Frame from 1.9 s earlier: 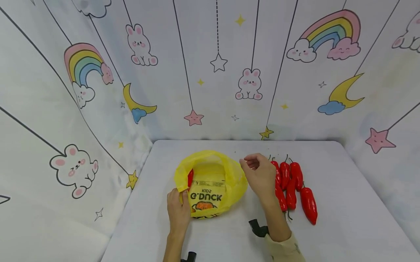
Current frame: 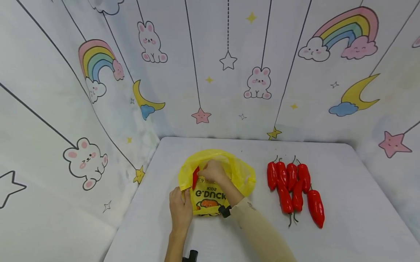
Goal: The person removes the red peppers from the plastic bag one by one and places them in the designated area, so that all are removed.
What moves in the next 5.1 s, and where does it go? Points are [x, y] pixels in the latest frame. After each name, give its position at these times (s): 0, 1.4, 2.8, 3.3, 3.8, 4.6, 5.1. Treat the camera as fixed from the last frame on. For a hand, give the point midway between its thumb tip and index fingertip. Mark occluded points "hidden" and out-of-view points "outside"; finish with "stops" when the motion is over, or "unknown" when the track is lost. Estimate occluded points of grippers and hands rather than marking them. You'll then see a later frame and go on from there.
red pepper: [196, 177] [196, 177] [205, 175] [206, 173] [208, 174] [212, 175] [216, 175]
right hand: [202, 176] [199, 177] [207, 175] [209, 173] [210, 172] [214, 173] [217, 174]

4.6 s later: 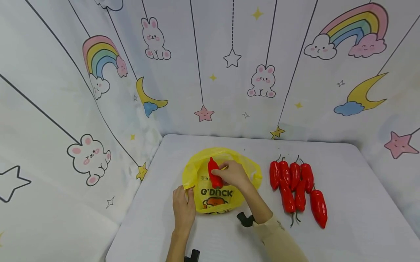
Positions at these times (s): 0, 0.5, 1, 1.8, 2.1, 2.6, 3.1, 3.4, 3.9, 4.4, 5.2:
red pepper: [215, 173] [218, 174] [221, 173] [232, 174] [238, 174] [246, 176] [253, 177] [260, 176] [266, 178] [271, 184] [277, 194]
right hand: [216, 172] [220, 172] [223, 172] [234, 171] [240, 172] [248, 173] [255, 174] [262, 172] [270, 174] [276, 182] [282, 193]

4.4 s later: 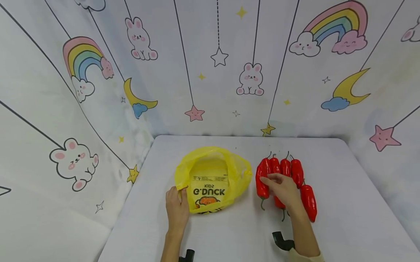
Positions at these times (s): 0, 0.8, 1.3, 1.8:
red pepper: [262, 181] [268, 191] [270, 193] [271, 194]
right hand: [266, 178] [273, 190] [273, 192] [273, 194]

